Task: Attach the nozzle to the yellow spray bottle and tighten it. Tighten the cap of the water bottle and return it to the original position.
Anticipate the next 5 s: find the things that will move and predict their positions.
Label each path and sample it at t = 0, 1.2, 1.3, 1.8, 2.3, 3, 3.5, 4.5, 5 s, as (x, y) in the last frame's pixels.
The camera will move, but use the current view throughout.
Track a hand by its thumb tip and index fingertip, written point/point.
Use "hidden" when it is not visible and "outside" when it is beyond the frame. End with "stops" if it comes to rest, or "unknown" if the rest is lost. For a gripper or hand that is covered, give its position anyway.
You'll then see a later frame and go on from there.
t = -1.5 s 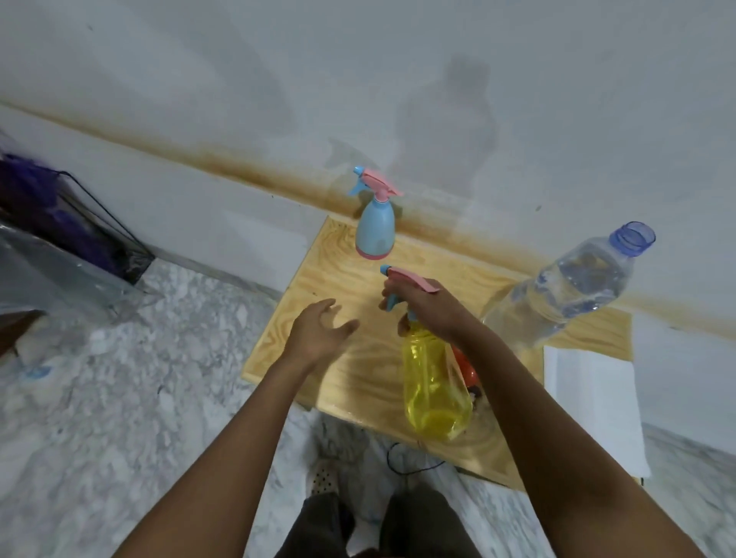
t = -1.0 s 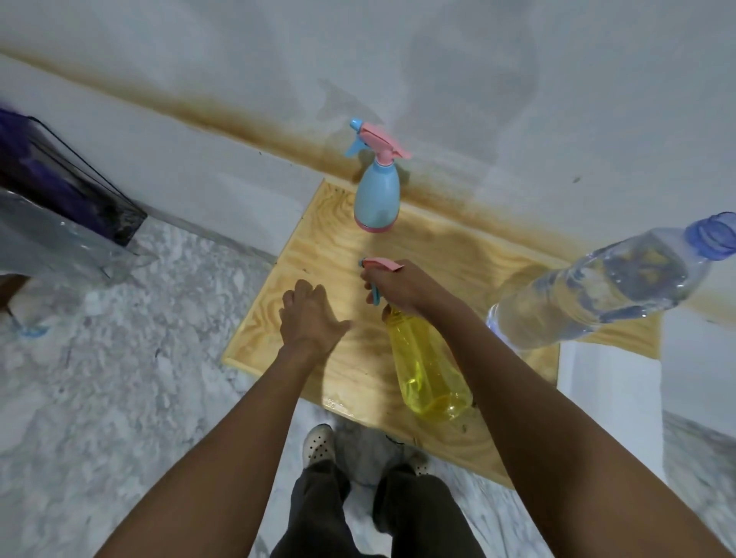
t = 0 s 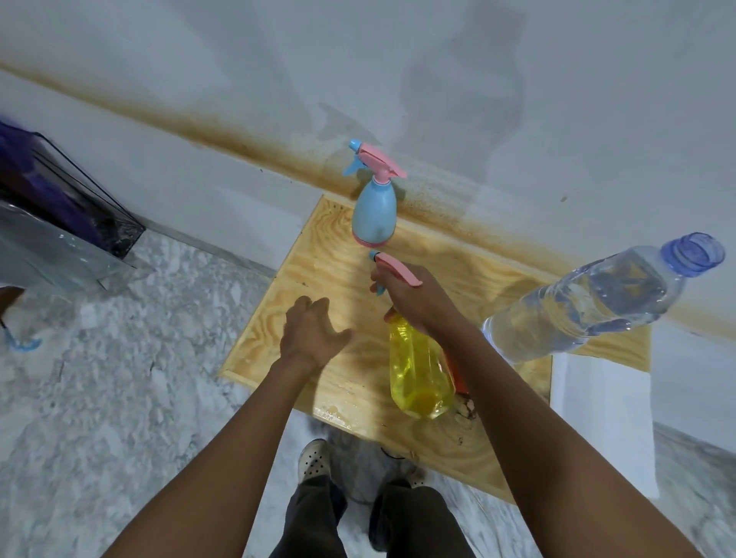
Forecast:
yellow spray bottle: (416, 354) (430, 221) (432, 221) (434, 223) (440, 228) stops
clear plastic water bottle: (592, 301) (592, 301) (592, 301) (592, 301) (592, 301) (585, 314) stops
blue bottle cap: hidden hidden hidden hidden hidden (526, 413) (723, 260) (693, 245) (692, 243)
left hand: (359, 333)/(330, 313) (446, 252)/(429, 219) (441, 250)/(431, 217) (449, 252)/(423, 225) (579, 314)/(560, 261) (662, 301)/(633, 249) (663, 307)/(631, 250) (660, 300)/(631, 244) (662, 300)/(631, 243)
right hand: (377, 270)/(371, 279) (440, 202)/(446, 200) (442, 202)/(447, 199) (457, 227)/(471, 212) (536, 384)/(542, 371) (522, 412)/(522, 403) (716, 274)/(717, 230) (700, 251)/(667, 221) (692, 247)/(672, 219)

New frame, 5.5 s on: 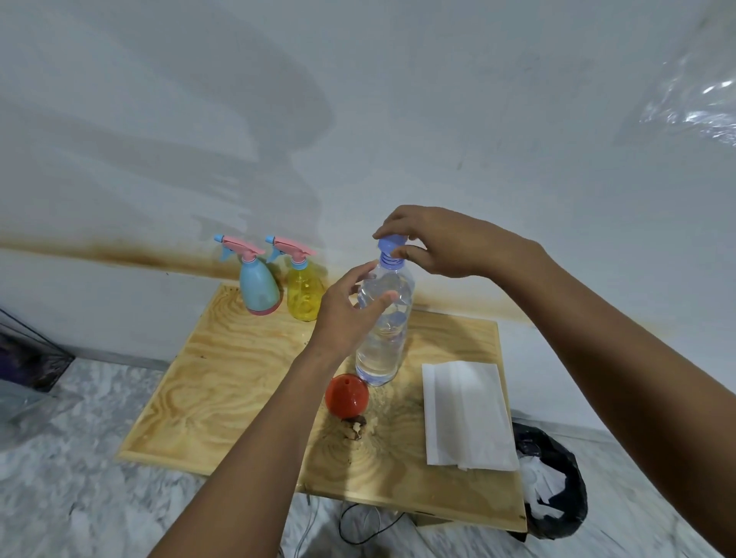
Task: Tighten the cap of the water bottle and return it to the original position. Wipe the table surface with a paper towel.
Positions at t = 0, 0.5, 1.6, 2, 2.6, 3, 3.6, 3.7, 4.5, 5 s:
clear plastic water bottle: (384, 320) (385, 321) (385, 320) (382, 319) (384, 313) (388, 305) (395, 260) (397, 259) stops
blue bottle cap: (392, 244) (393, 251) (395, 254) (392, 255) (392, 256) (398, 242) (405, 208) (406, 205) (412, 201) (412, 201)
red funnel: (346, 396) (346, 396) (346, 396) (346, 396) (351, 395) (338, 359) (350, 316) stops
left hand: (394, 290)/(377, 261) (395, 290)/(382, 261) (396, 291)/(381, 263) (367, 305)/(351, 274) (349, 389)/(346, 379) (334, 348)/(329, 342) (347, 306)/(345, 307) (349, 304)/(346, 306) (401, 393)/(388, 378) (407, 413)/(389, 385)
right hand: (394, 246)/(375, 236) (375, 259)/(386, 232) (377, 254)/(395, 254) (386, 280)/(404, 257) (359, 323)/(400, 276) (373, 304)/(404, 266) (381, 264)/(414, 231) (381, 261)/(415, 229) (441, 332)/(446, 322) (428, 411)/(436, 419)

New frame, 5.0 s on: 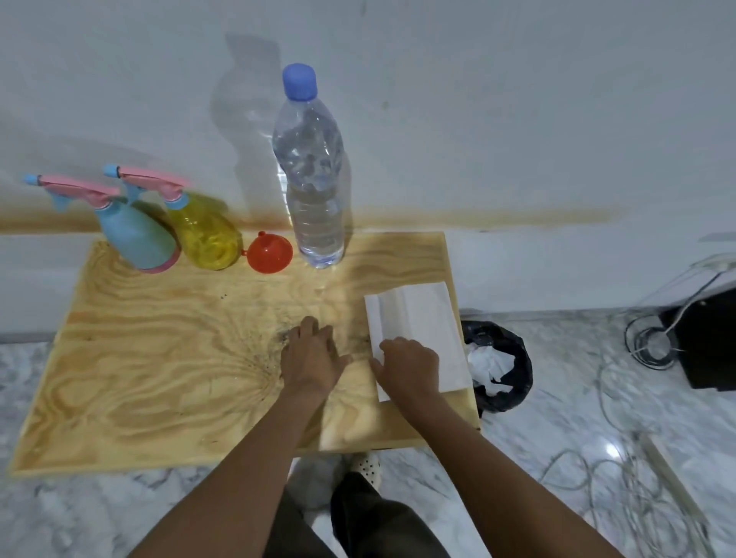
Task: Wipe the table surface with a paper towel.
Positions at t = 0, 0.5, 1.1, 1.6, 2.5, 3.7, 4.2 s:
white paper towel sheet: (419, 330) (418, 331) (419, 300) (423, 265) (353, 241) (187, 359) (138, 331)
left hand: (352, 354)/(330, 326) (352, 354)/(329, 324) (353, 355)/(330, 326) (352, 355)/(330, 327) (349, 293)/(368, 307) (136, 330)/(169, 330) (88, 369)/(60, 353)
right hand: (374, 350)/(384, 354) (387, 348)/(386, 358) (415, 306)/(423, 311) (450, 258)/(430, 251) (361, 193)/(361, 236) (177, 339)/(183, 329) (130, 295)/(125, 289)

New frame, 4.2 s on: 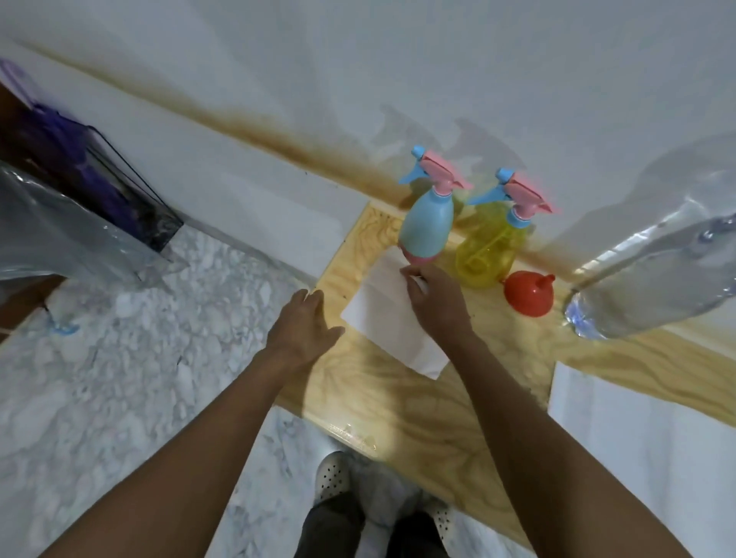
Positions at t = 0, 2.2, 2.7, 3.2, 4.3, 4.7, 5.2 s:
white paper towel sheet: (391, 313) hidden (401, 285) (376, 317) outside outside outside
left hand: (346, 328)/(321, 298) (343, 337)/(323, 291) (344, 336)/(321, 290) (345, 335)/(326, 294) (720, 502)/(723, 467) outside/(725, 472) (732, 535)/(721, 472)

